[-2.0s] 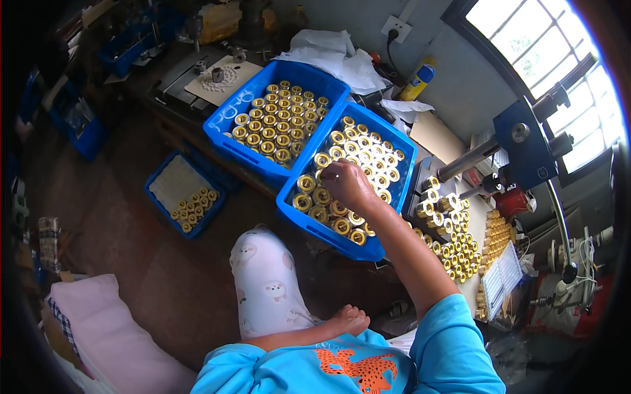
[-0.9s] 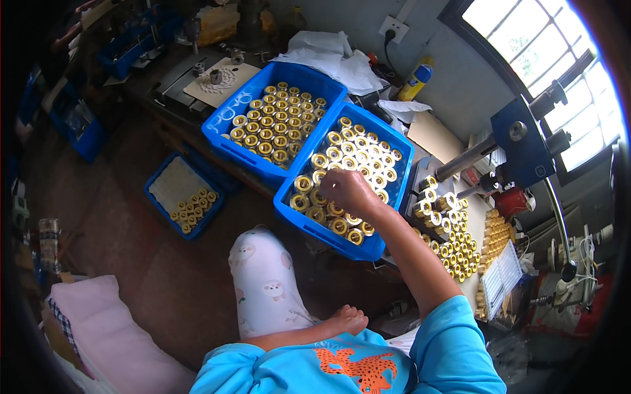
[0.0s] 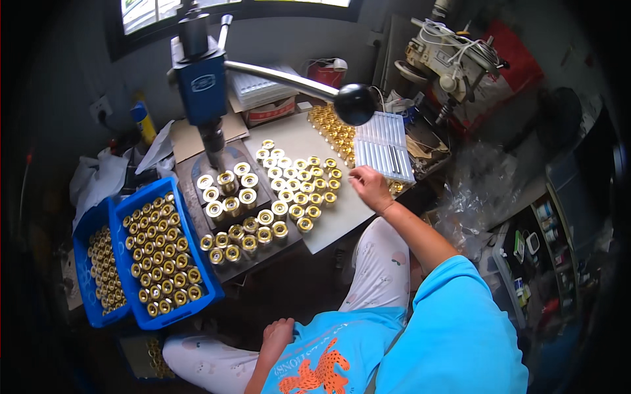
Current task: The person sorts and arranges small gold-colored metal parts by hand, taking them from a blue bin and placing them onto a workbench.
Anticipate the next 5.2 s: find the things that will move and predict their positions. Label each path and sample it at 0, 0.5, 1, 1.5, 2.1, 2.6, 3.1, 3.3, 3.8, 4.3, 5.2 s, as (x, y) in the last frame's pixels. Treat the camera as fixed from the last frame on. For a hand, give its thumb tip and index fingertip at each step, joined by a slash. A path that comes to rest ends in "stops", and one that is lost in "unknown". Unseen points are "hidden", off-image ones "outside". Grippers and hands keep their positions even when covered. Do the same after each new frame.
small steel gauge pin: (350, 177) (395, 168) hidden hidden hidden hidden hidden hidden hidden hidden hidden
small steel gauge pin: hidden hidden hidden (386, 160) (378, 157) (197, 250) (165, 250) (164, 243) (168, 239) (162, 261) (167, 264)
left hand: (292, 332)/(291, 326) (287, 330)/(288, 327) (287, 331)/(288, 329) (290, 330)/(289, 329) (298, 327)/(298, 324) (304, 322)/(304, 319) (302, 319)/(300, 318) (304, 318)/(303, 316) (304, 321)/(302, 318) stops
right hand: (353, 181)/(353, 178) (398, 173)/(396, 166) (396, 174)/(393, 164) (387, 169)/(387, 157) (378, 164)/(379, 153) (203, 259)/(198, 242) (164, 251)/(167, 243) (164, 247)/(166, 240) (168, 250)/(165, 238) (164, 258)/(162, 252) (164, 258)/(165, 253)

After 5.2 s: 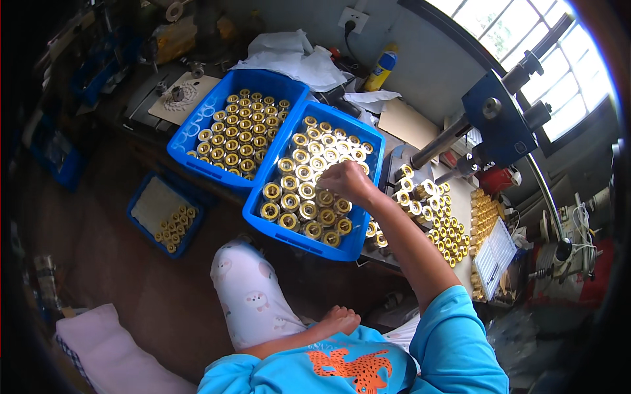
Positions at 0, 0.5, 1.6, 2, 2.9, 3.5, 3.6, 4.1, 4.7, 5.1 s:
small steel gauge pin: (317, 188) (336, 179) (342, 166) (345, 161) (371, 216) (390, 263) (427, 264) (486, 288) (488, 273) hidden
left hand: (351, 325)/(348, 324) (351, 328)/(349, 324) (348, 328)/(346, 323) (349, 328)/(348, 322) (350, 326)/(347, 324) (341, 327)/(341, 321) (339, 327)/(340, 321) (325, 323)/(324, 319) (323, 326)/(320, 323) (319, 325)/(317, 322)
right hand: (323, 184)/(324, 180) (334, 177)/(337, 173) (359, 151)/(360, 153) (346, 162)/(350, 161) (273, 205)/(274, 206) (396, 269)/(399, 266) (430, 270)/(432, 268) (484, 290)/(486, 287) (488, 277)/(492, 271) (486, 278)/(491, 272)

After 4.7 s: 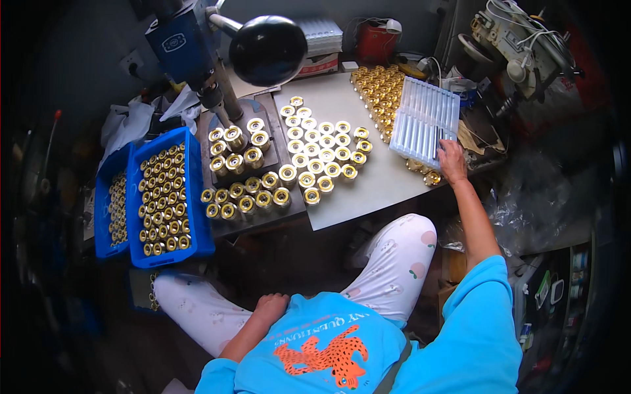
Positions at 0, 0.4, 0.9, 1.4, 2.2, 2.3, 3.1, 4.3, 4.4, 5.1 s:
small steel gauge pin: hidden hidden hidden hidden (446, 146) (447, 146) (218, 197) (182, 197) (177, 206) (184, 213)
left hand: (284, 303)/(284, 301) (285, 303)/(287, 300) (289, 300)/(290, 299) (286, 300)/(286, 299) (292, 300)/(292, 299) (292, 299)/(292, 299) (300, 295)/(300, 292) (294, 294)/(293, 291) stops
right hand: (443, 150)/(443, 141) (439, 153)/(440, 143) (441, 161)/(442, 151) (440, 160)/(442, 149) (447, 151)/(447, 140) (447, 151)/(446, 141) (221, 207)/(221, 189) (181, 206)/(181, 194) (176, 214)/(178, 203) (178, 220)/(177, 212)

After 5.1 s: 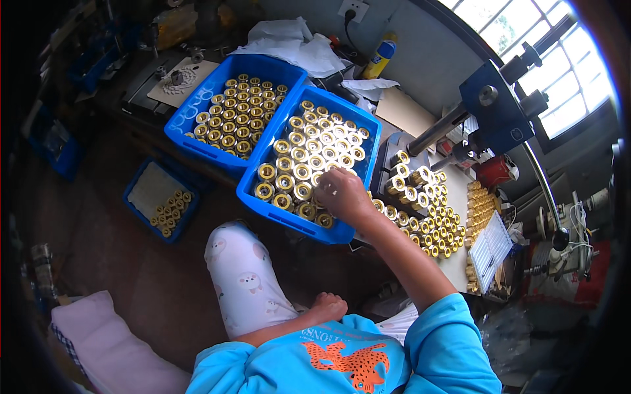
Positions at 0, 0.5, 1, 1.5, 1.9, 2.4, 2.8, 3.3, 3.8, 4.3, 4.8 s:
small steel gauge pin: (333, 192) hidden hidden hidden hidden (445, 242) (410, 236) (422, 238) (487, 282) (484, 258) hidden
left hand: (338, 312)/(335, 308) (336, 311)/(334, 309) (332, 311)/(329, 307) (329, 310)/(329, 304) (327, 314)/(324, 306) (323, 312)/(322, 307) (322, 310)/(322, 308) (323, 312)/(320, 307) (313, 307)/(311, 303) stops
right hand: (321, 192)/(324, 184) (324, 204)/(324, 197) (340, 159)/(340, 161) (343, 153)/(343, 153) (383, 228)/(385, 222) (446, 247)/(446, 244) (412, 241)/(411, 240) (424, 244)/(423, 244) (486, 283)/(487, 282) (485, 263)/(488, 256) (483, 265)/(487, 259)

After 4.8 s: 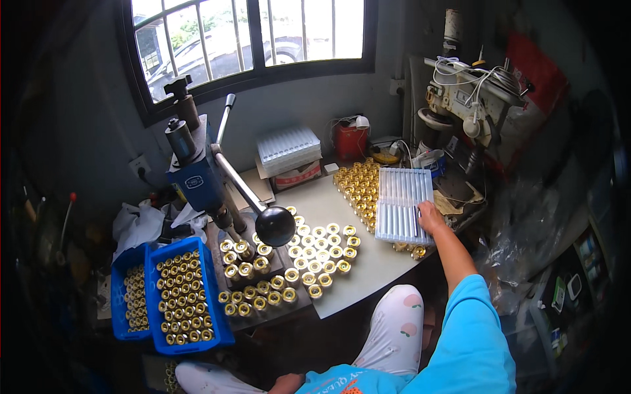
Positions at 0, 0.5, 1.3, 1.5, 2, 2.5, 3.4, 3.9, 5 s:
small steel gauge pin: hidden (353, 254) (205, 274) hidden hidden hidden hidden (202, 302) (221, 314)
right hand: (421, 217)/(419, 209) (353, 255)/(356, 247) (200, 271)/(206, 267) (202, 266)/(207, 262) (212, 266)/(212, 260) (208, 289)/(212, 281) (209, 303)/(210, 299) (197, 307)/(198, 306) (226, 317)/(220, 311)

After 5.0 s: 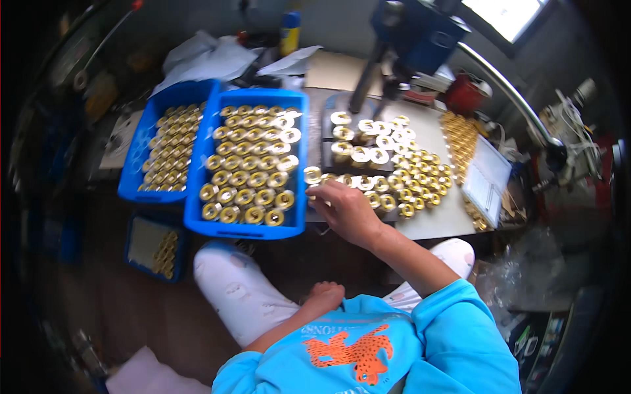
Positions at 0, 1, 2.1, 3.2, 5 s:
small steel gauge pin: (310, 197) (482, 205) hidden hidden hidden
small steel gauge pin: hidden hidden (483, 189) (230, 216) (281, 190)
left hand: (336, 298)/(336, 296) (321, 295)/(317, 294) (331, 297)/(330, 298) (340, 292)/(338, 289) (342, 293)/(339, 289)
right hand: (315, 203)/(311, 193) (480, 209)/(481, 202) (479, 193)/(484, 186) (242, 214)/(229, 212) (293, 188)/(294, 188)

